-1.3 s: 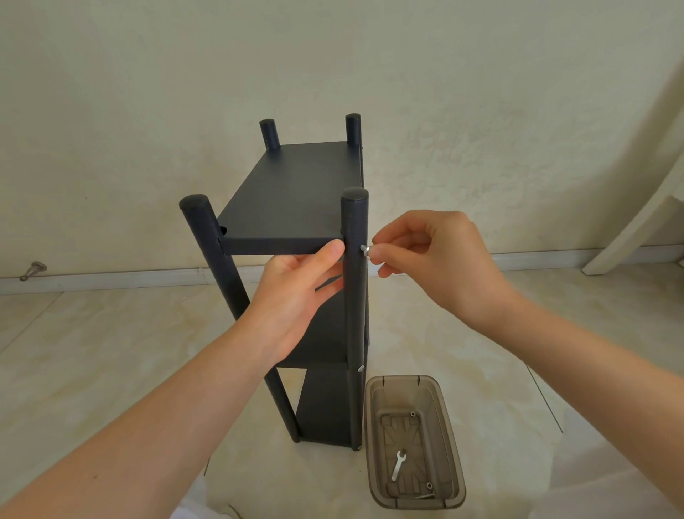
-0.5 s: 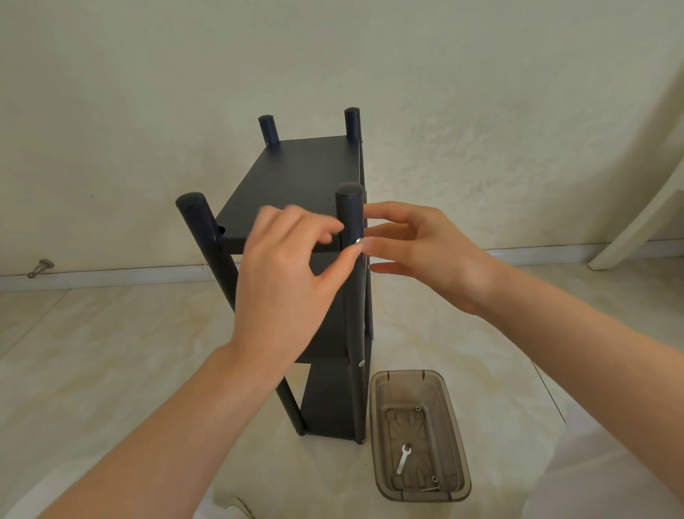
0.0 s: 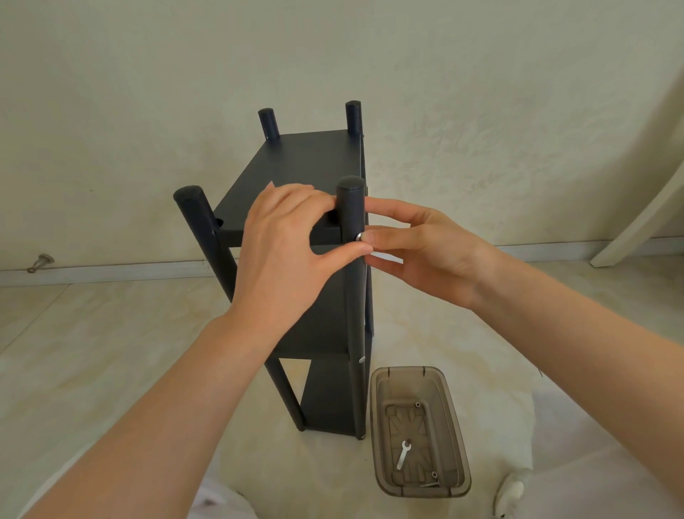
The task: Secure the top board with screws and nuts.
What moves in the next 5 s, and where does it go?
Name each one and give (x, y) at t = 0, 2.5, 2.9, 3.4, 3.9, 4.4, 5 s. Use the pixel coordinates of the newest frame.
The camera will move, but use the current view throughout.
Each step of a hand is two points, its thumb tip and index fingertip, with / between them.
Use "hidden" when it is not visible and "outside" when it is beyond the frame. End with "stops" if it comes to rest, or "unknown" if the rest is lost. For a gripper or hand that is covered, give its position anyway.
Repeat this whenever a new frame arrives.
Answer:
black three-tier shelf rack: (324, 305) (354, 271) (331, 284) (311, 294) (250, 298) (212, 298) (190, 329)
left hand: (365, 240)/(337, 219) (350, 239)/(330, 212) (354, 236)/(336, 223) (356, 237)/(335, 208) (255, 213)/(244, 188) (182, 226)/(168, 202) (81, 327)/(85, 311)
right hand: (365, 243)/(348, 208) (413, 412)/(408, 419) (421, 365)/(411, 378) (364, 281)/(353, 305) (290, 266)/(287, 274) (256, 262)/(253, 275) (209, 304)/(212, 312)

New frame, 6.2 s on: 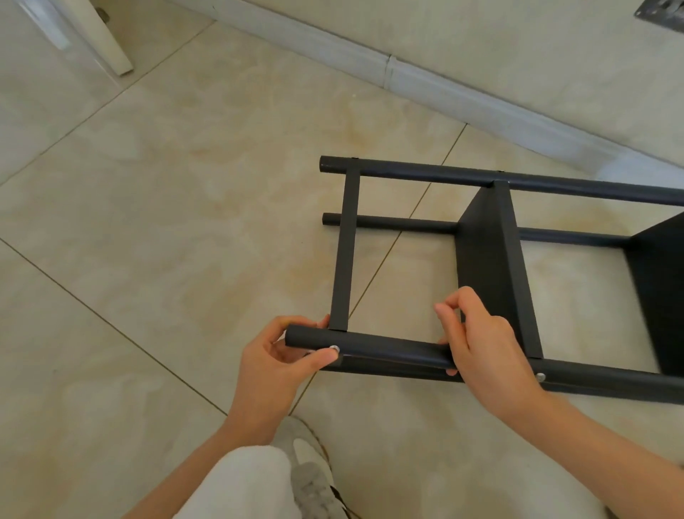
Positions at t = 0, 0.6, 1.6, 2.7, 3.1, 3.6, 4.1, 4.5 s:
black three-tier shelf rack: (494, 273) (491, 262) (478, 274) (482, 279) (484, 268) stops
left hand: (332, 355)/(318, 328) (335, 359)/(319, 346) (345, 351)/(318, 342) (345, 360)/(350, 303) stops
right hand: (439, 315)/(441, 319) (397, 232)/(402, 242) (361, 185)/(378, 200) (358, 188)/(375, 201) (379, 263)/(382, 275) (345, 326)/(347, 333) (338, 331)/(338, 337) (335, 333)/(333, 338)

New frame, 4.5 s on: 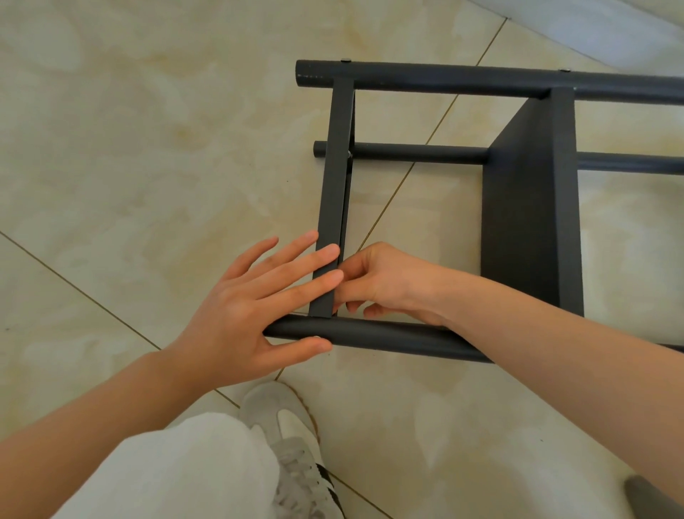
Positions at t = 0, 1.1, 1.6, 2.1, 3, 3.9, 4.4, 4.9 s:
right hand: (321, 298)/(318, 304) (321, 308)/(320, 316) (326, 307)/(323, 314) (325, 309)/(323, 315) (317, 306)/(320, 323) (322, 307)/(312, 312) (326, 307)/(318, 309) (327, 310)/(329, 314)

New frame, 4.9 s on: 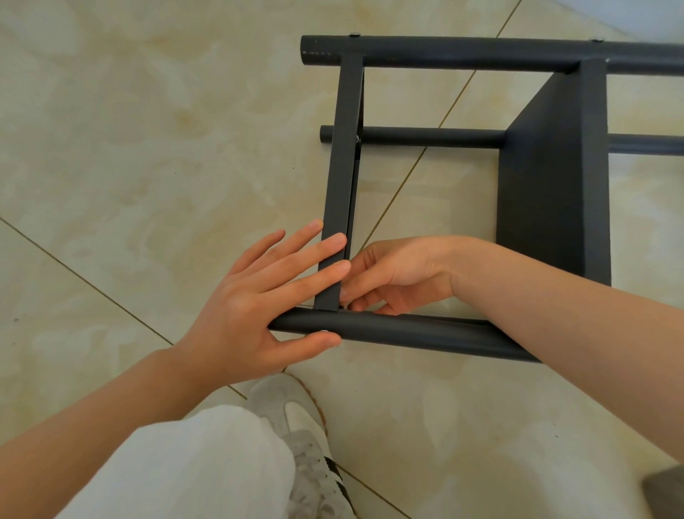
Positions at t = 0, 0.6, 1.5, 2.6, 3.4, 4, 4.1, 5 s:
right hand: (335, 302)/(337, 307) (335, 304)/(328, 312) (333, 303)/(332, 314) (326, 300)/(324, 314) (332, 300)/(332, 311) (334, 301)/(325, 312) (332, 302)/(325, 312) (335, 306)/(336, 314)

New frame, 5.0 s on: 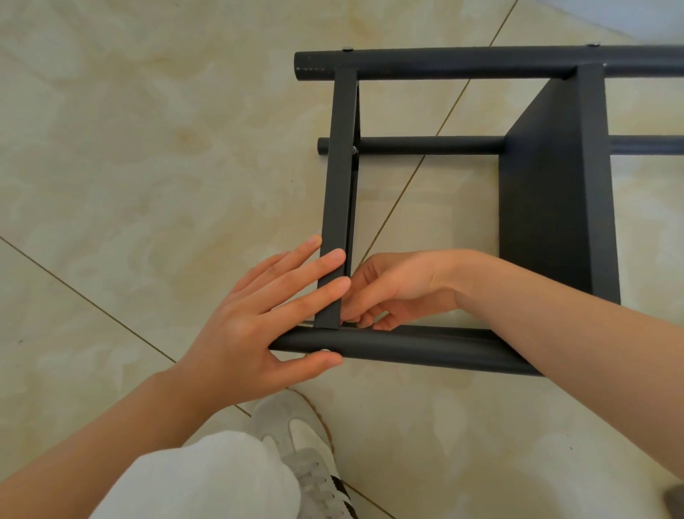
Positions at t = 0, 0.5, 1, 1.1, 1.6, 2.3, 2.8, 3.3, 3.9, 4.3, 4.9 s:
silver screw: (325, 350) (325, 350) (325, 350) (326, 350) (326, 350) (326, 350) (326, 350) (327, 351) (327, 350) (326, 349) (336, 331)
left hand: (345, 338)/(340, 274) (344, 339)/(342, 268) (345, 341)/(342, 271) (345, 341)/(343, 273) (346, 340)/(342, 273) (345, 340)/(341, 274) (345, 340)/(341, 274) (345, 341)/(342, 271) (345, 341)/(343, 273) (343, 338)/(312, 248) (338, 327)/(321, 262)
right hand: (337, 321)/(338, 330) (334, 318)/(335, 327) (338, 326)/(339, 334) (337, 325)/(344, 330) (339, 319)/(350, 326) (326, 316)/(333, 338) (332, 315)/(331, 329) (332, 320)/(330, 329) (334, 319)/(333, 329) (340, 311)/(328, 320) (377, 338)/(343, 322)

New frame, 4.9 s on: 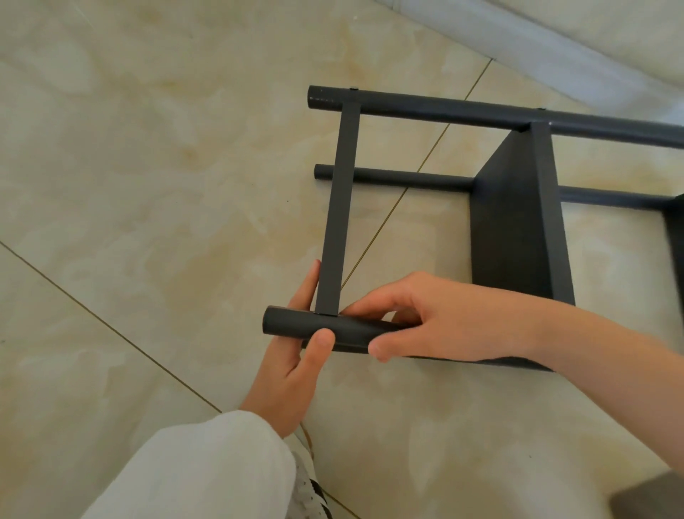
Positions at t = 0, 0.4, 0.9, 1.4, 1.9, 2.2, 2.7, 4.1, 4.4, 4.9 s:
black three-tier shelf rack: (518, 235) (573, 224) outside hidden hidden hidden hidden hidden hidden hidden
silver screw: (327, 331) (336, 316) outside hidden hidden hidden hidden hidden hidden hidden
left hand: (329, 329)/(316, 273) (342, 318)/(324, 244) outside unknown
right hand: (362, 340)/(332, 326) (380, 330)/(344, 309) outside unknown

